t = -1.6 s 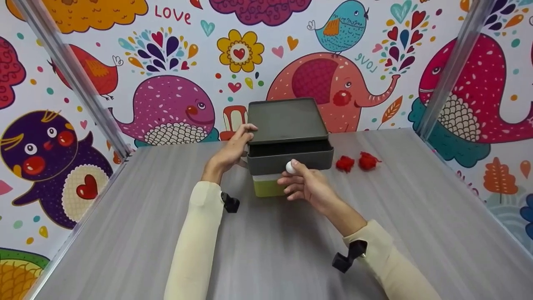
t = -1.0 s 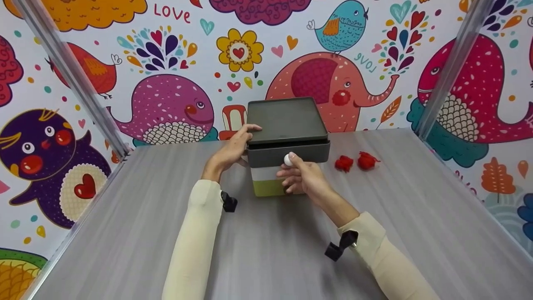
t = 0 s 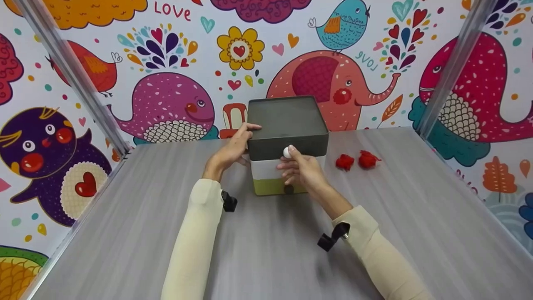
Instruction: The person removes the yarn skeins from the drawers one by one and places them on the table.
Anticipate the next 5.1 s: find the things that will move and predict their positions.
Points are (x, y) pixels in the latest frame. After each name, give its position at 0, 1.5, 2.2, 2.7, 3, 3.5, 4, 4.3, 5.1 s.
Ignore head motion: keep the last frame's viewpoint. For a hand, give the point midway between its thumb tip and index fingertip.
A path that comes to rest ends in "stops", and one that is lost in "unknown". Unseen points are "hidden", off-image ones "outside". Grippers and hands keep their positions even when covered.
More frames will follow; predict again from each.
white drawer with green knob: (282, 169) (282, 169) (288, 168) (288, 168) (288, 170) (288, 172) (290, 177) (290, 179) (293, 188)
right hand: (285, 158) (288, 179) (283, 177) (284, 179) (283, 182) (284, 186) (286, 195) (285, 200) (290, 218)

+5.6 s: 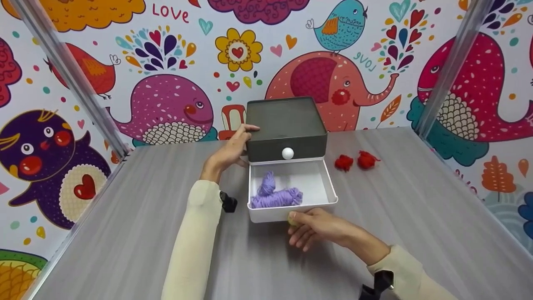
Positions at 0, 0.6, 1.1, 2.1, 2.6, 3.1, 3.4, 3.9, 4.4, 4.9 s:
long purple yarn skein: (277, 199) (277, 199) (277, 199) (277, 199) (277, 199) (277, 199) (277, 208) (280, 204) (290, 193) (301, 178)
right hand: (290, 229) (293, 237) (295, 242) (298, 242) (287, 211) (283, 208) (284, 211) (287, 205) (298, 195) (311, 183)

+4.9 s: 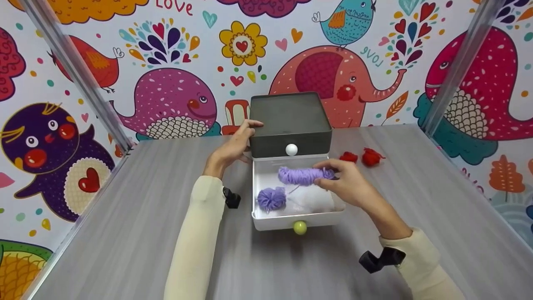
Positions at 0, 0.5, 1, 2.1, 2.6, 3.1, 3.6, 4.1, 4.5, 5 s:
long purple yarn skein: (306, 176) (326, 165) (345, 149) (364, 156) (353, 164) (353, 173) (355, 178) stops
right hand: (315, 180) (334, 168) (354, 154) (370, 161) (360, 168) (360, 177) (362, 182) (358, 172) (342, 169) (330, 172)

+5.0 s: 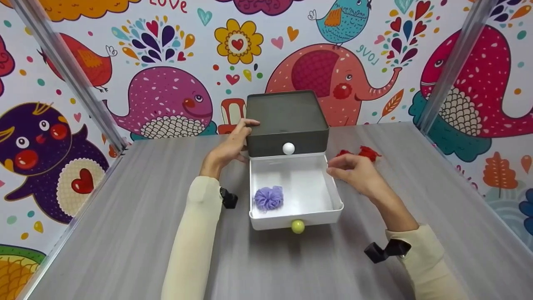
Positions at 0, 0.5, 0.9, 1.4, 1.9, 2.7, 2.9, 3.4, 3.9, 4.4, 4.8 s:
small purple yarn skein: (269, 197) (269, 197) (269, 197) (269, 197) (268, 197) (281, 189) (284, 187) (305, 179) (324, 169) (344, 156) (361, 146)
right hand: (327, 171) (302, 186) (284, 194) (269, 200) (268, 204) (280, 192) (283, 191) (304, 183) (323, 172) (347, 159) (364, 149)

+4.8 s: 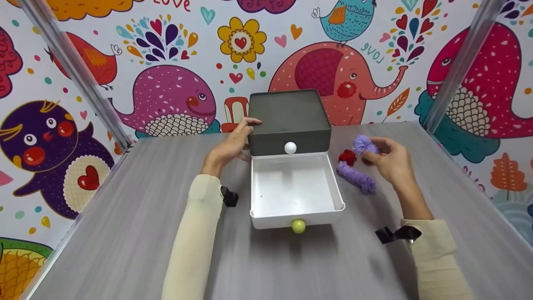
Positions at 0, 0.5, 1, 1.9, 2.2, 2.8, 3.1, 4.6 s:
small purple yarn skein: (364, 146) (381, 148) (383, 161) (380, 176) stops
right hand: (367, 149) (384, 152) (385, 167) (384, 177) (387, 173) (364, 154) (344, 155) (304, 214)

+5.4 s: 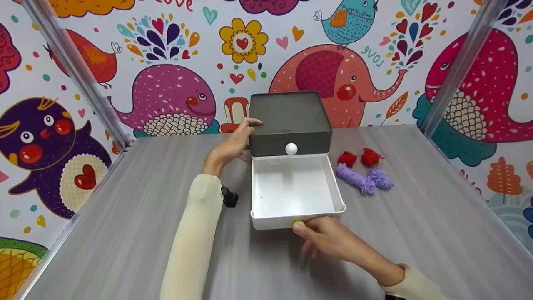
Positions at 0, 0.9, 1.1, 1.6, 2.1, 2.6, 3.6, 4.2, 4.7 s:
white drawer with green knob: (297, 193) (298, 190) (296, 187) (292, 182) (292, 177) (290, 173) (290, 166) stops
right hand: (297, 237) (296, 225) (294, 221) (289, 210) (288, 200) (287, 192) (287, 178) stops

